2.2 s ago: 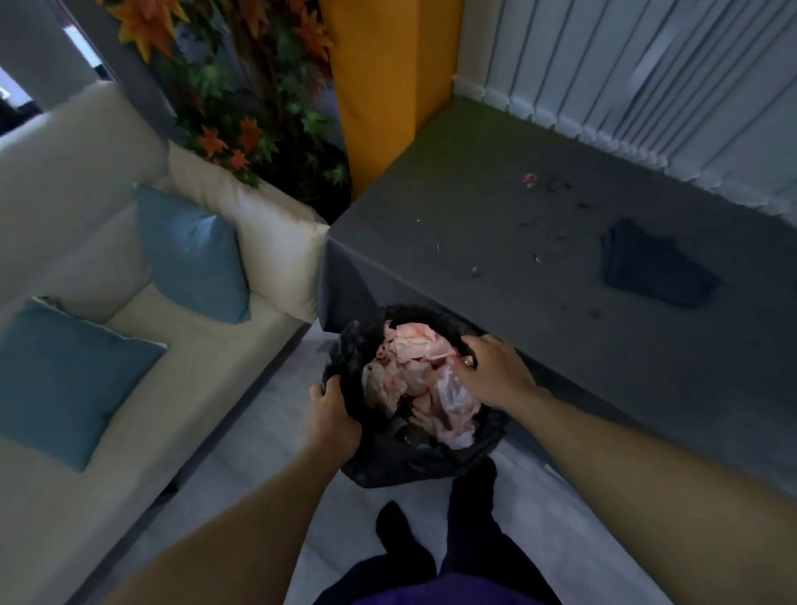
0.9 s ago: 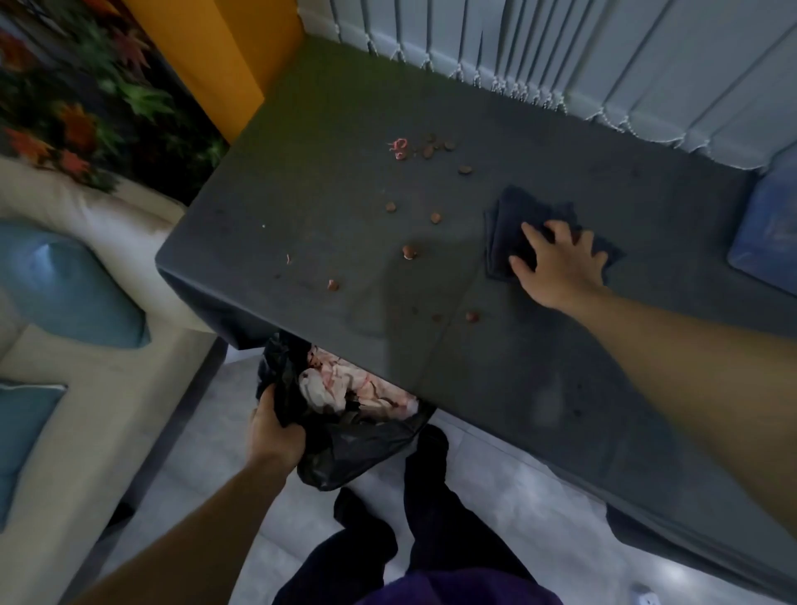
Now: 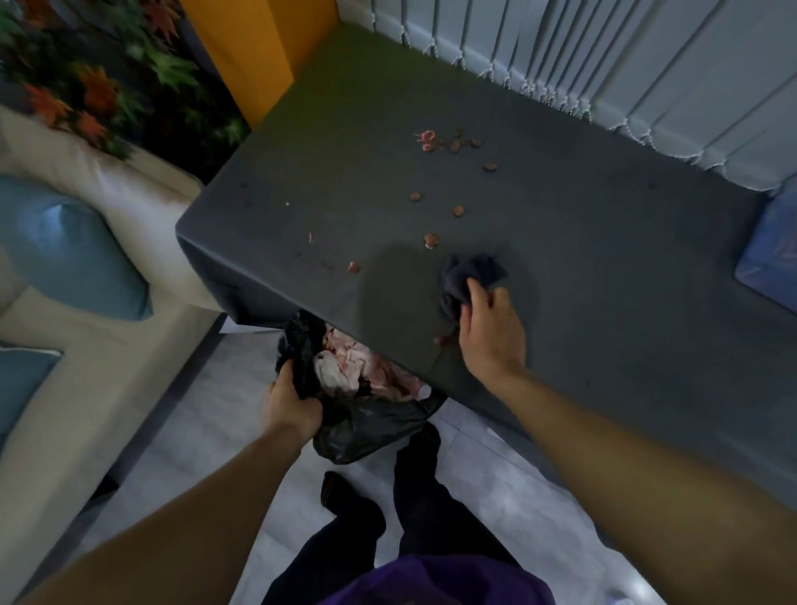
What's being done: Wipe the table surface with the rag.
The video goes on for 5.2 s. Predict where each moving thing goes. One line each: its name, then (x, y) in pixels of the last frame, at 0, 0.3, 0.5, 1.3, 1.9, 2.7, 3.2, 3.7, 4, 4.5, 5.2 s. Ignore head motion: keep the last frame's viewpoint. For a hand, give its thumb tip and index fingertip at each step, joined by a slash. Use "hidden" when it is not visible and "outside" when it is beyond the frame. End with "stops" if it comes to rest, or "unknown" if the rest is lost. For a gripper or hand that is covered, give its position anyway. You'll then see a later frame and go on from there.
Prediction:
trash bin with black liner: (359, 393) (346, 389) (356, 385) (342, 374) (328, 363) (333, 361) (333, 359) (332, 358) (333, 359) (343, 361) (344, 367)
dark blue rag: (468, 279) (390, 322) (417, 285) (419, 229) (342, 247) (457, 221) (433, 188) (368, 204) (330, 254) (346, 274) (505, 180)
left hand: (309, 402)/(299, 358) (305, 395)/(290, 350) (303, 397)/(288, 353) (282, 384)/(276, 338) (276, 372)/(261, 329) (289, 360)/(271, 318) (284, 355)/(272, 311) (281, 355)/(274, 311) (284, 354)/(274, 311) (298, 355)/(284, 312) (297, 346)/(299, 306)
right hand: (463, 306)/(472, 282) (388, 360)/(388, 333) (439, 291)/(440, 272) (433, 253)/(435, 234) (360, 286)/(353, 263) (477, 240)/(480, 232) (454, 215)/(452, 195) (410, 229)/(391, 214) (369, 284)/(349, 271) (385, 293)/(369, 279) (506, 205)/(516, 190)

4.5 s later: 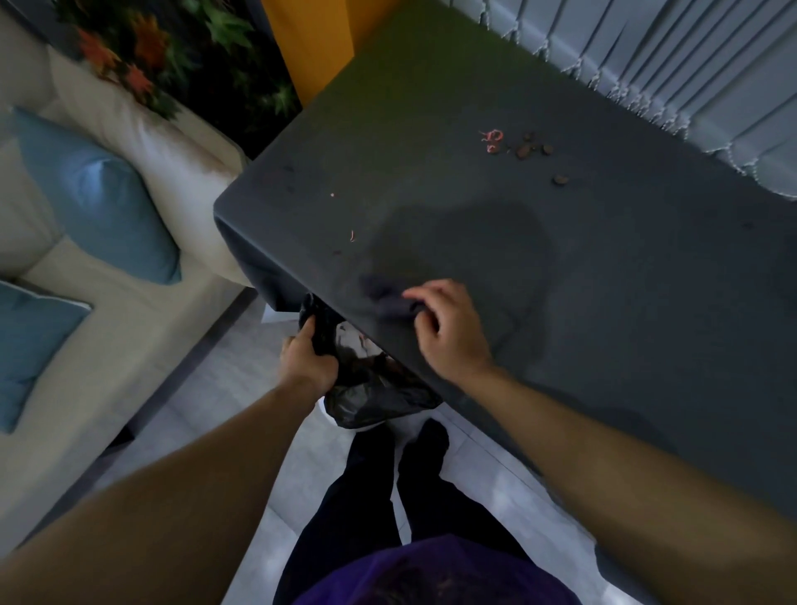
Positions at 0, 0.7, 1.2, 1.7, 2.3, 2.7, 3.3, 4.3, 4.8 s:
trash bin with black liner: (369, 372) (369, 377) (363, 374) (356, 373) (361, 374) (367, 377) (370, 378) (355, 368) (331, 347)
dark blue rag: (392, 298) (575, 208) (539, 153) (496, 128) (447, 168) (421, 211) (399, 243) (405, 252) (309, 271)
pile of small brown and pink scraps: (517, 145) (517, 145) (503, 144) (479, 169) (446, 201) (422, 247) (400, 306) hidden hidden
left hand: (323, 360)/(313, 310) (324, 350)/(330, 305) (318, 342)/(329, 302) (313, 338)/(327, 304) (322, 344)/(331, 298) (322, 351)/(331, 309) (321, 362)/(314, 317) (301, 360)/(292, 313) (272, 344)/(265, 299)
right hand: (426, 311)/(409, 293) (572, 227)/(585, 210) (559, 157)/(560, 144) (519, 139)/(512, 120) (468, 192)/(454, 180) (451, 228)/(434, 216) (421, 270)/(405, 253) (427, 275)/(413, 262) (338, 290)/(319, 283)

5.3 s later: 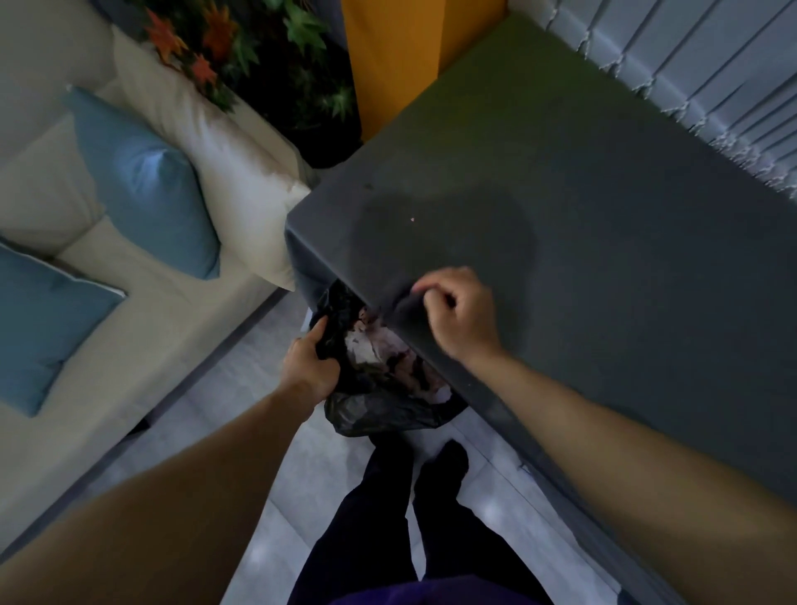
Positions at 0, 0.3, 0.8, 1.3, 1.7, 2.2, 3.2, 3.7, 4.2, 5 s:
trash bin with black liner: (384, 369) (385, 367) (375, 384) (385, 400) (403, 410) (425, 420) (426, 408) (398, 378) (392, 371) (409, 394)
dark blue rag: (406, 307) (409, 203) (375, 369) (398, 382) (425, 395) (438, 371) (555, 278) (504, 241) (452, 226) (463, 326)
left hand: (332, 358)/(326, 311) (331, 358)/(328, 311) (331, 368)/(327, 320) (347, 394)/(332, 343) (353, 406)/(342, 353) (372, 418)/(364, 362) (367, 390)/(369, 340) (349, 357)/(343, 312) (347, 347)/(344, 304) (360, 385)/(353, 336)
right hand: (434, 293)/(416, 290) (423, 233)/(407, 221) (408, 364)/(396, 369) (423, 400)/(412, 381) (444, 402)/(428, 379) (470, 388)/(447, 368) (559, 316)/(552, 285) (520, 281)/(513, 251) (470, 253)/(456, 231) (492, 330)/(468, 312)

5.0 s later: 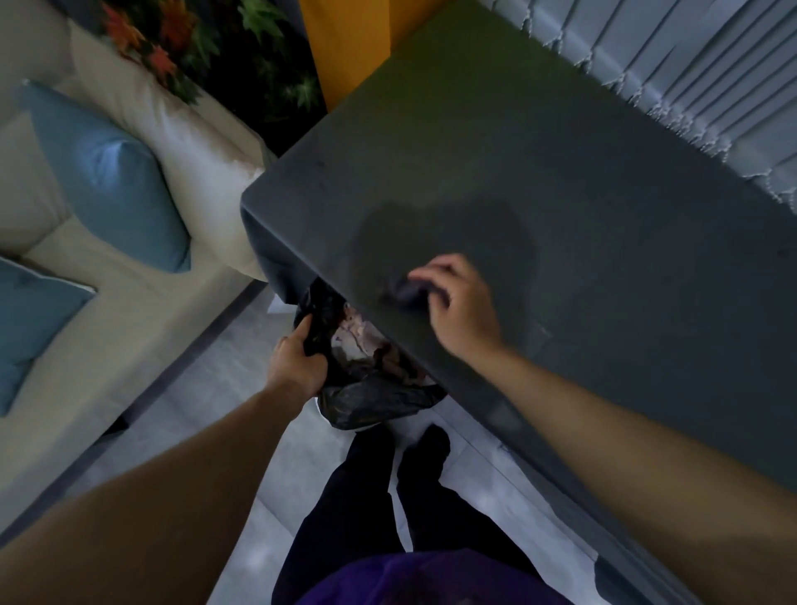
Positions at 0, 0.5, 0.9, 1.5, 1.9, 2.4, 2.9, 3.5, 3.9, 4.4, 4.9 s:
trash bin with black liner: (367, 364) (391, 390) (411, 404) (382, 377) (377, 377) (359, 384) (283, 377) (207, 380) (204, 361) (223, 349) (258, 349)
dark blue rag: (412, 292) (451, 304) (435, 329) (464, 238) (385, 297) (450, 231) (498, 250) stops
left hand: (318, 357)/(311, 310) (347, 377)/(346, 329) (367, 386)/(373, 337) (327, 367)/(331, 320) (313, 383)/(313, 333) (267, 430)/(261, 370) (140, 478)/(125, 417) (43, 510)/outside (62, 449)/(10, 400) (121, 411)/(81, 375) (184, 393)/(158, 366)
right hand: (438, 293)/(414, 276) (491, 311)/(467, 295) (469, 357)/(444, 351) (500, 259)/(482, 238) (422, 303)/(398, 282) (456, 256)/(465, 223) (303, 373)/(304, 346) (181, 436)/(197, 343) (177, 396)/(186, 309) (190, 361)/(208, 294) (239, 360)/(250, 310)

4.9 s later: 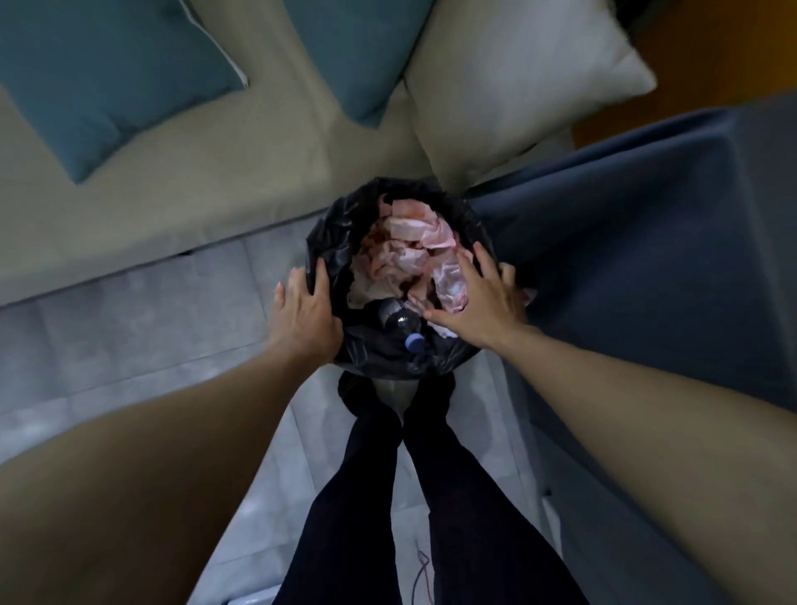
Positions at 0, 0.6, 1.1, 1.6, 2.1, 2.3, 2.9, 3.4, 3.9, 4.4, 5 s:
trash bin with black liner: (401, 278) (398, 276) (407, 279) (421, 306) stops
left hand: (335, 313)/(316, 256) (355, 304)/(339, 261) (363, 296)/(354, 251) (384, 226)/(375, 172) (461, 126)/outside (635, 107)/outside unknown
right hand: (424, 312)/(461, 248) (416, 299)/(440, 264) (415, 292)/(441, 262) (435, 238)/(468, 210) (623, 153)/(661, 91) outside unknown

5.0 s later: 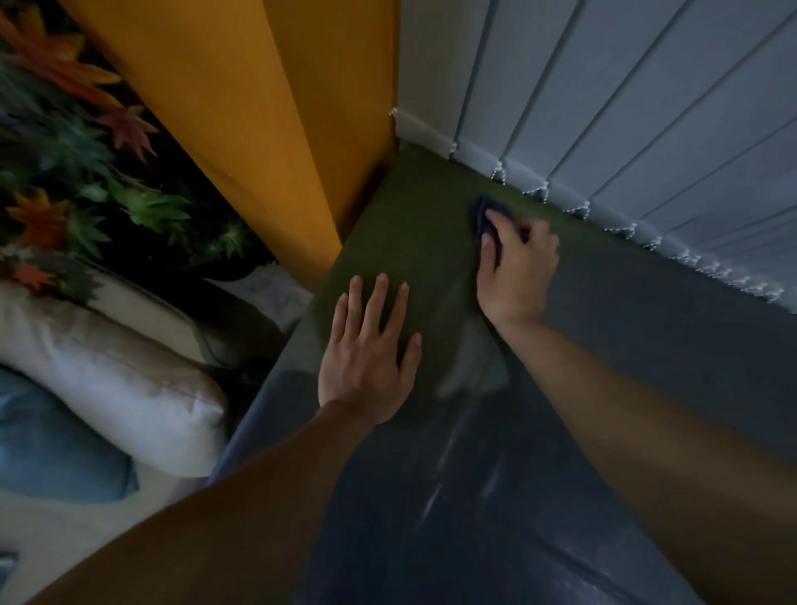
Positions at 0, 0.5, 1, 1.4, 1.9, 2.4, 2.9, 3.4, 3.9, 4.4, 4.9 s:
dark blue rag: (492, 218) (407, 237) (306, 329) (302, 388) (314, 372) (391, 332) (379, 389) (432, 377) (476, 295) (474, 209) (430, 178)
left hand: (415, 333)/(397, 286) (304, 399)/(273, 356) (238, 482)/(210, 434) (239, 477)/(214, 432) (242, 487)/(214, 432) (247, 490)/(222, 432) (275, 479)/(258, 421) (364, 381)/(349, 329) (383, 366)/(363, 313) stops
right hand: (494, 237)/(495, 216) (389, 286)/(379, 262) (327, 385)/(301, 369) (301, 453)/(279, 425) (300, 436)/(290, 406) (373, 408)/(370, 376) (364, 481)/(351, 451) (438, 453)/(422, 423) (487, 340)/(479, 311) (485, 225)/(482, 203) (428, 202)/(422, 183)

